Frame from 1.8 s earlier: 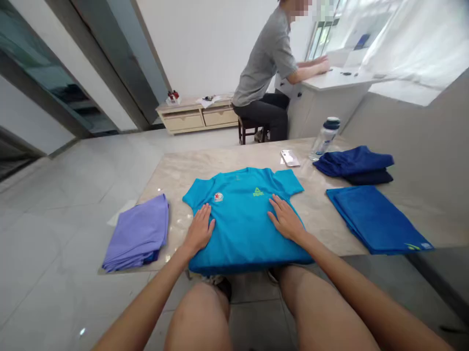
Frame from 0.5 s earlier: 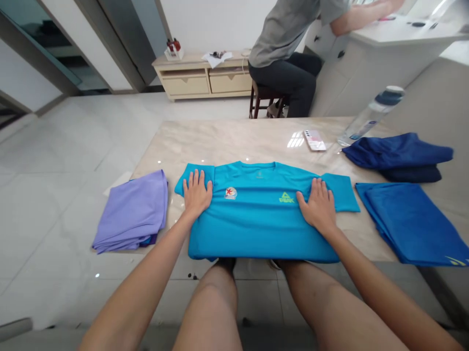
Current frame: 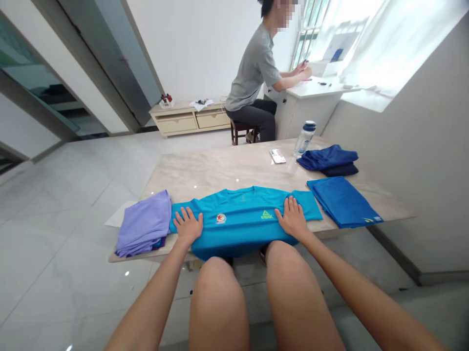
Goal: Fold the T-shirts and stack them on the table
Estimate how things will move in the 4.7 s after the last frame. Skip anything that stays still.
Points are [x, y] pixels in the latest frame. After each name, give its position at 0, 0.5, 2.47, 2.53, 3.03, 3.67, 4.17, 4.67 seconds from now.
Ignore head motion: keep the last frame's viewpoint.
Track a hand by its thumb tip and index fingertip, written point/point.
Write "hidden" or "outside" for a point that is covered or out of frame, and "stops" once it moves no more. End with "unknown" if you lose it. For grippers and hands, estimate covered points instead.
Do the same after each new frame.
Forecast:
turquoise T-shirt: [242, 220] [243, 219] [238, 211] [239, 212] [236, 213] [242, 211] stops
left hand: [199, 214]/[186, 208] [218, 213]/[212, 202] [211, 221]/[216, 215] [211, 221]/[216, 215] [212, 222]/[216, 216] [211, 227]/[218, 217] [195, 215]/[193, 212] [197, 204]/[192, 207]
right hand: [277, 209]/[287, 198] [266, 206]/[269, 195] [294, 185]/[304, 182] [294, 185]/[303, 182] [270, 180]/[268, 174] [266, 204]/[264, 193] [275, 212]/[273, 201] [276, 211]/[273, 199]

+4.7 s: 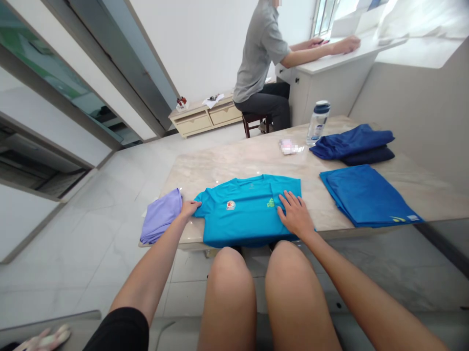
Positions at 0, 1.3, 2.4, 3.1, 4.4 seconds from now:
turquoise T-shirt: [249, 209] [258, 215] [238, 181] [238, 195] [237, 199]
left hand: [203, 201]/[198, 204] [230, 197]/[226, 188] [199, 148]/[201, 145] [203, 209]/[209, 206] [256, 214]/[260, 215]
right hand: [279, 207]/[277, 195] [282, 189]/[283, 181] [265, 124]/[262, 122] [276, 212]/[272, 211] [285, 181]/[282, 185]

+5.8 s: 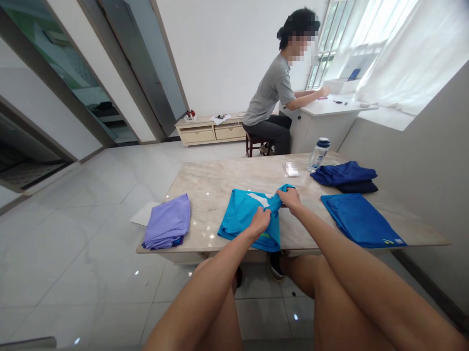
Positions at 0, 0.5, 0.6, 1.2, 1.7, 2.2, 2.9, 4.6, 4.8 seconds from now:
turquoise T-shirt: [251, 214] [250, 219] [249, 219] [243, 218] [234, 218] [234, 223] [223, 232] [243, 198] [241, 198]
right hand: [277, 192]/[278, 194] [250, 189]/[252, 193] [246, 190]/[247, 194] [242, 208]/[245, 209] [254, 215]/[258, 215] unknown

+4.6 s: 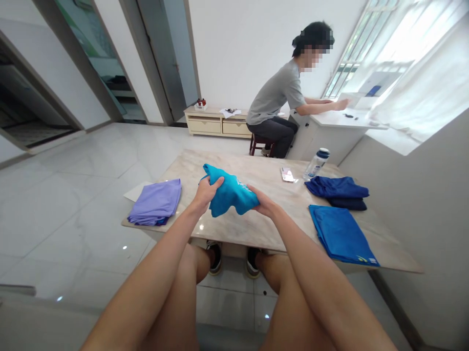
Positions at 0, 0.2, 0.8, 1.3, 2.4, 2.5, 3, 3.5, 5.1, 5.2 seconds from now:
turquoise T-shirt: [230, 192] [228, 191] [241, 199] [243, 200] [239, 198] [238, 198] [233, 221] [234, 221] [235, 230] [237, 226]
left hand: [226, 177]/[222, 177] [226, 179]/[222, 173] [230, 185]/[222, 180] [232, 188]/[227, 181] [222, 184]/[219, 187] [221, 181]/[219, 188] [219, 203]/[215, 201] [219, 233]/[222, 229] [228, 218]/[221, 215] [230, 215]/[223, 212]
right hand: [246, 184]/[238, 190] [244, 189]/[241, 193] [257, 188]/[261, 194] [266, 178]/[264, 179] [261, 186]/[263, 185] [260, 187]/[263, 188] [252, 212]/[257, 208] [249, 235]/[243, 232] [236, 215]/[237, 209] [241, 213]/[242, 207]

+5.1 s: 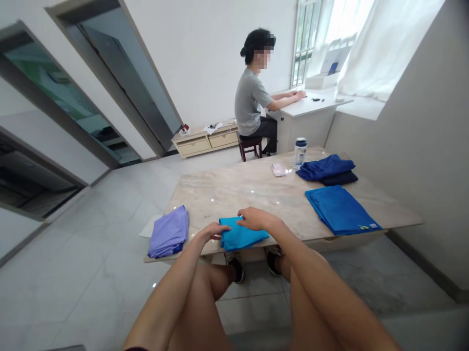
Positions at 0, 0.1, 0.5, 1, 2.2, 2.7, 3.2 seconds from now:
turquoise T-shirt: [242, 235] [242, 231] [176, 244] [135, 246] [164, 234] stops
left hand: [233, 227]/[227, 226] [234, 223]/[227, 223] [166, 245]/[161, 246] [115, 247]/[117, 252] [232, 295]/[223, 270] unknown
right hand: [237, 222]/[238, 216] [241, 219]/[241, 213] [247, 227]/[244, 224] [245, 231]/[244, 229] [271, 254]/[267, 239] [272, 271]/[273, 246] [280, 315]/[293, 281]

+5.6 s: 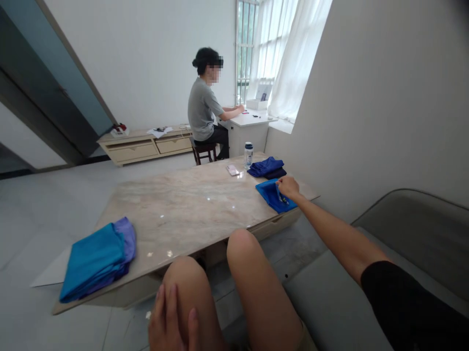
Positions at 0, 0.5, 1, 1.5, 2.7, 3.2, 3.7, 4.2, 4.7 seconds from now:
blue Yantai marathon T-shirt: [276, 194] [217, 171] [202, 226] [199, 224] [168, 151] [191, 187] [168, 128] [191, 191] [197, 218]
left hand: [185, 310]/[167, 284] [192, 313]/[176, 288] [184, 322]/[168, 293] [180, 322]/[165, 293] outside [53, 135]/[45, 143] [23, 47]/[15, 64] [127, 232]/[131, 231] [166, 240]/[167, 233]
right hand: [278, 183]/[277, 184] [239, 150]/[240, 152] [223, 217]/[223, 219] [194, 238]/[194, 241] outside [250, 96]/[251, 102] [238, 56]/[237, 65] [246, 182]/[248, 184] [231, 213]/[228, 211]

